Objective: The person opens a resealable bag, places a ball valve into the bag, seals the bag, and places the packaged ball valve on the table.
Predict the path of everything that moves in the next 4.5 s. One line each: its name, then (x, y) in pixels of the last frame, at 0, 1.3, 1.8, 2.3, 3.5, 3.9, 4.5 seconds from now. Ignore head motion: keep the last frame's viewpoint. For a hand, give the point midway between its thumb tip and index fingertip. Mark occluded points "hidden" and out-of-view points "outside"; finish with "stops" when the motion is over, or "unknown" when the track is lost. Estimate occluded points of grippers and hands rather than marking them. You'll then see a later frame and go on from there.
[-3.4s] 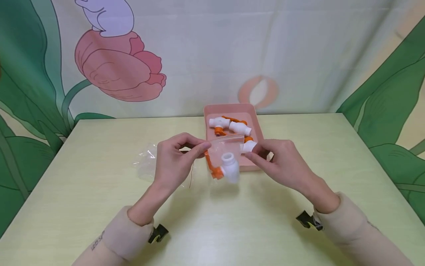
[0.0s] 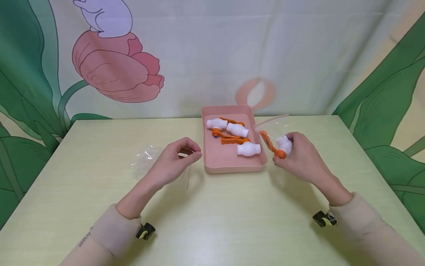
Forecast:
clear bag packed with a white and orange ball valve: (278, 143) (300, 146) (305, 145) (313, 144) (311, 139) (318, 146) (318, 146)
clear resealable bag: hidden (177, 168) (177, 168) (177, 168) (178, 166) (178, 163) (184, 158)
left hand: (197, 151) (179, 151) (177, 160) (180, 162) (182, 161) (183, 158) (188, 153)
right hand: (268, 147) (289, 154) (294, 152) (302, 148) (292, 141) (277, 142) (260, 146)

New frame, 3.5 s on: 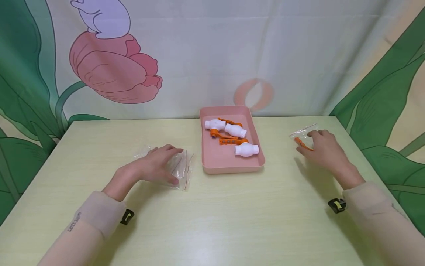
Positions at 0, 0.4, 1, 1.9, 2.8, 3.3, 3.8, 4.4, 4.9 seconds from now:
clear resealable bag: (177, 167) (176, 164) (182, 158) (206, 165) (222, 173) (222, 170) (220, 168) stops
left hand: (181, 162) (181, 159) (186, 154) (206, 162) (223, 169) (222, 165) (216, 164) (213, 165) (209, 164)
right hand: (289, 141) (275, 142) (257, 147) (235, 161) (221, 169) (222, 166) (223, 164) (223, 166) (230, 155)

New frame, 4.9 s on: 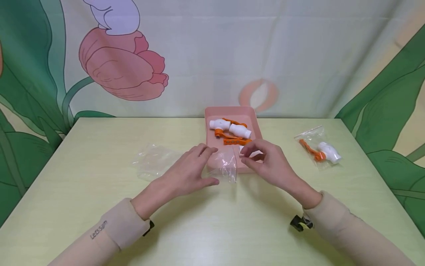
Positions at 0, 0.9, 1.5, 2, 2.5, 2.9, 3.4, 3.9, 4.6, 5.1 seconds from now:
clear resealable bag: (222, 166) (222, 166) (222, 166) (221, 166) (220, 166) (219, 167) (218, 164) (215, 163) (207, 158) (205, 156)
left hand: (213, 163) (213, 164) (213, 164) (212, 165) (211, 165) (210, 164) (209, 162) (208, 160) (201, 155) (199, 153)

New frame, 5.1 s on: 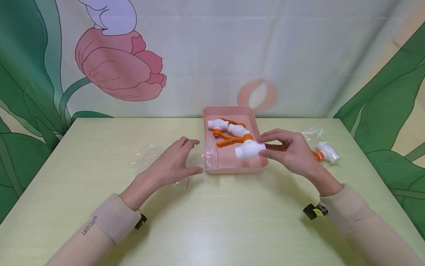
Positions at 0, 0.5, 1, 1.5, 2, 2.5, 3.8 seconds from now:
clear resealable bag: (203, 157) (206, 159) (210, 161) (212, 162) (211, 163) (212, 164) (215, 165)
white ball valve with orange handle: (249, 148) (245, 152) (241, 153) (239, 155) (237, 157) (234, 158) (228, 165)
left hand: (198, 154) (200, 155) (205, 157) (210, 159) (213, 160) (213, 161) (220, 163)
right hand: (249, 146) (246, 150) (243, 151) (240, 153) (239, 155) (237, 155) (231, 162)

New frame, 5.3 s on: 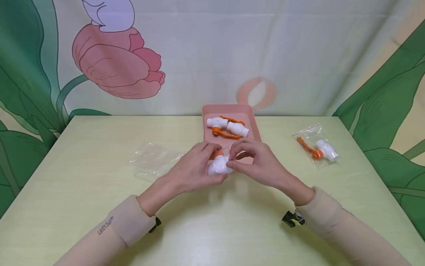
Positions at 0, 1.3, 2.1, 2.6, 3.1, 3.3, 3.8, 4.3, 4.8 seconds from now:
clear resealable bag: (215, 164) (216, 164) (214, 175) (214, 178) (220, 170) (220, 169) (221, 163) (220, 160) (223, 164)
left hand: (218, 159) (218, 156) (214, 146) (216, 147) (213, 144) (214, 143) (216, 139) stops
right hand: (222, 160) (224, 152) (227, 149) (228, 148) (230, 148) (231, 149) (233, 148) (232, 145) (225, 144)

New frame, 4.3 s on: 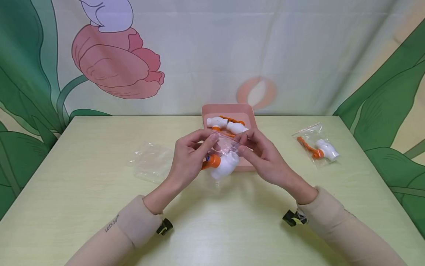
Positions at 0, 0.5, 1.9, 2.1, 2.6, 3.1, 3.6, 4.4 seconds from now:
left hand: (213, 138) (216, 140) (220, 144) (219, 142) (216, 139) (215, 140) stops

